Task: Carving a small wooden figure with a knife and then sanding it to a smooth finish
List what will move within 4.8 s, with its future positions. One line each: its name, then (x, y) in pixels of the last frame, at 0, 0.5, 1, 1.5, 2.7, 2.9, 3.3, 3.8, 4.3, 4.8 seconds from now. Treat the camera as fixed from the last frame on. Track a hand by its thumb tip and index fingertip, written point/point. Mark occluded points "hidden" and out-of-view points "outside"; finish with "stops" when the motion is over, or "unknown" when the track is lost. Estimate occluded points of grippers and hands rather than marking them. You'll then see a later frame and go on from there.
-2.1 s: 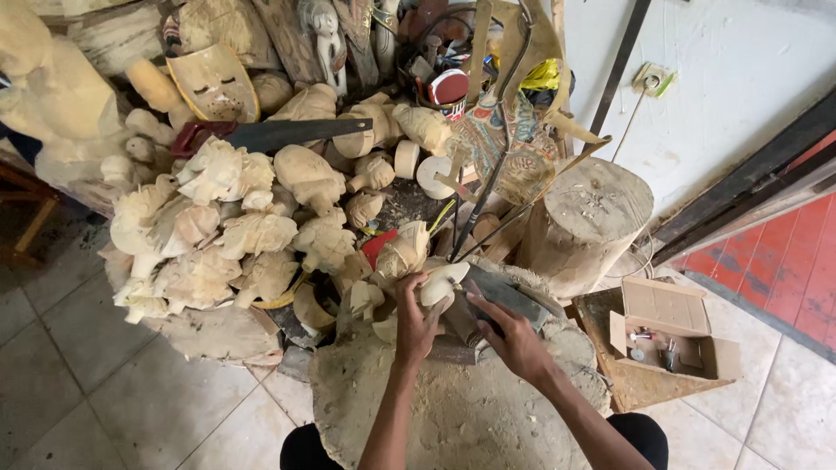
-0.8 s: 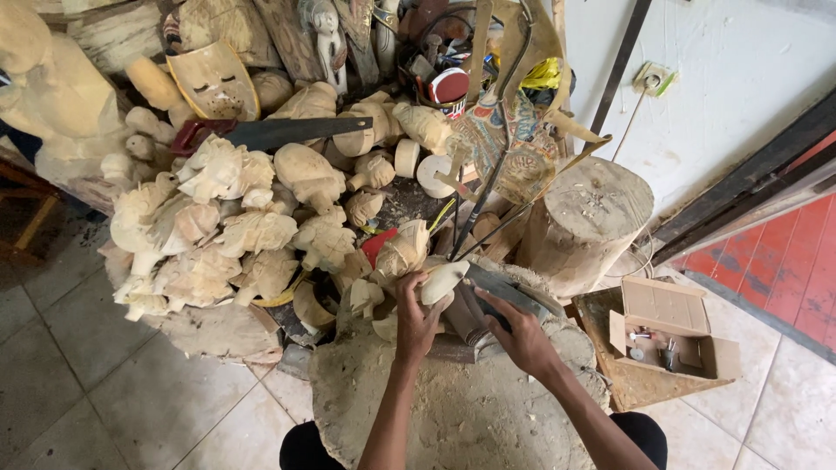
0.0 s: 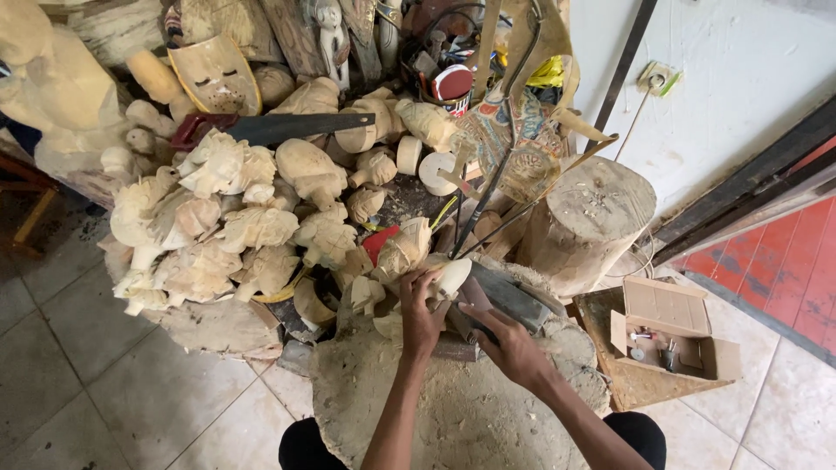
dark-handled carving knife: (475, 324) (476, 322) (488, 303) (482, 303) (480, 297) (480, 290) (479, 300) stops
right hand: (476, 335)/(459, 308) (479, 326)/(461, 297) (489, 319)/(471, 292) (488, 321)/(466, 295) (483, 310)/(461, 288) (486, 301)/(465, 280) (481, 311)/(458, 289) (485, 313)/(464, 290) (483, 315)/(462, 293) (482, 309)/(460, 286)

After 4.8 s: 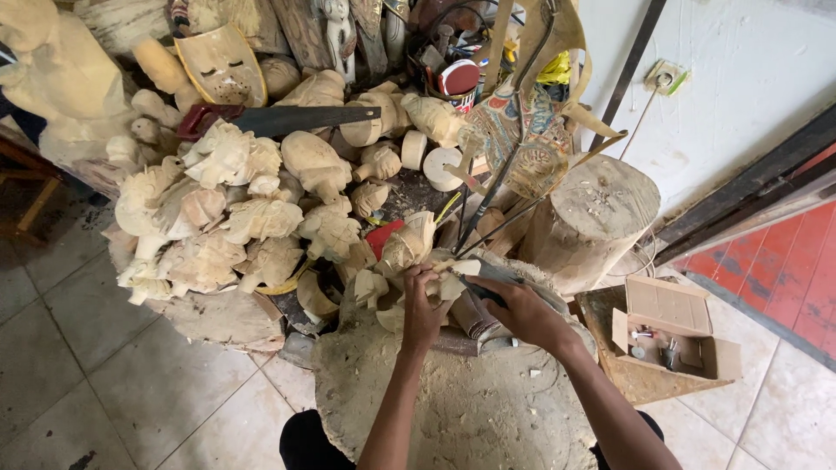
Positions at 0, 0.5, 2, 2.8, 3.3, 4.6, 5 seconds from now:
right hand: (486, 303)/(465, 279) (483, 307)/(460, 283) (487, 299)/(467, 274) (496, 307)/(480, 284) (496, 297)/(481, 271) (489, 302)/(468, 275) (485, 293)/(461, 268)

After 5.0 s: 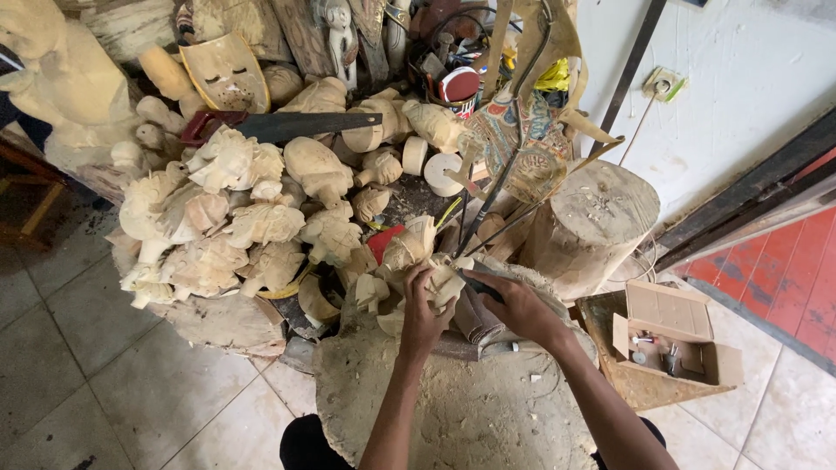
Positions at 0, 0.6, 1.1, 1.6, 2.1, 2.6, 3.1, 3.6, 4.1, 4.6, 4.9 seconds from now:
right hand: (484, 297)/(461, 272) (482, 297)/(460, 270) (483, 294)/(461, 270) (481, 300)/(459, 275) (480, 306)/(457, 281) (481, 300)/(460, 276) (482, 292)/(462, 271) (493, 296)/(478, 274) (490, 300)/(469, 276) (480, 307)/(457, 282) (477, 308)/(457, 282)

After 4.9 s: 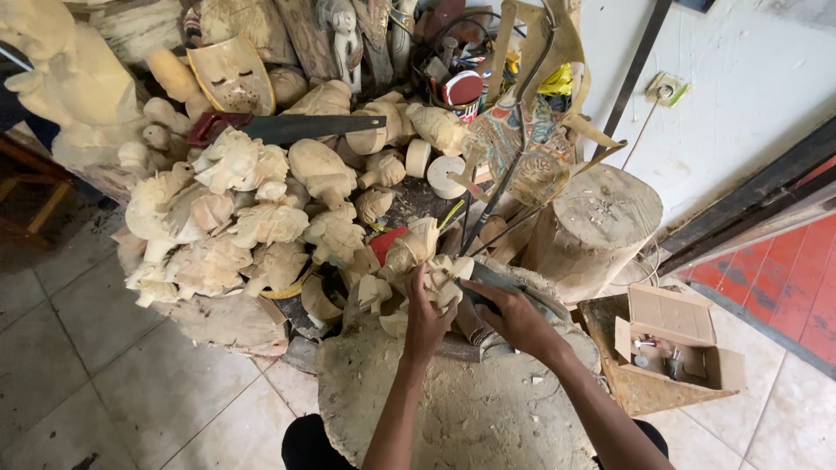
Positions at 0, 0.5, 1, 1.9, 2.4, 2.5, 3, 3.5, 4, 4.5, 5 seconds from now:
dark-handled carving knife: (479, 298) (473, 304) (478, 303) (490, 293) (496, 293) (498, 291) (499, 290) (499, 292) (495, 294) (495, 294) (500, 287)
right hand: (480, 310)/(461, 283) (479, 314)/(456, 288) (481, 317)/(459, 290) (494, 308)/(477, 280) (501, 310)/(482, 286) (503, 309)/(486, 285) (498, 304)/(483, 279) (496, 303)/(481, 277) (490, 307)/(475, 284) (499, 313)/(484, 292) (500, 302)/(486, 277)

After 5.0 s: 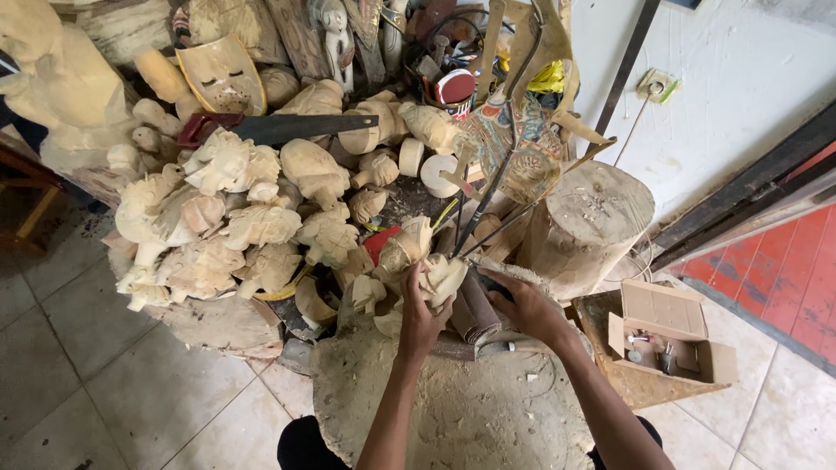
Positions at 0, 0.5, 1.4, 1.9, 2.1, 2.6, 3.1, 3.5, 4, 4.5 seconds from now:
dark-handled carving knife: (494, 286) (493, 290) (472, 299) (474, 300) (477, 297) (493, 277) (485, 284) (487, 280) (492, 288) (492, 289)
left hand: (452, 298)/(421, 264) (454, 300)/(422, 265) (453, 303)/(420, 265) (454, 300)/(418, 261) (457, 303)/(422, 261) (456, 296)/(430, 252) (444, 287)/(415, 246) (443, 292)/(428, 254) (458, 287)/(433, 261) (459, 289)/(433, 265)
right hand: (494, 301)/(480, 277) (492, 303)/(477, 279) (475, 310)/(455, 287) (480, 313)/(457, 286) (477, 309)/(460, 284) (495, 290)/(480, 261) (483, 297)/(466, 269) (497, 302)/(477, 276) stops

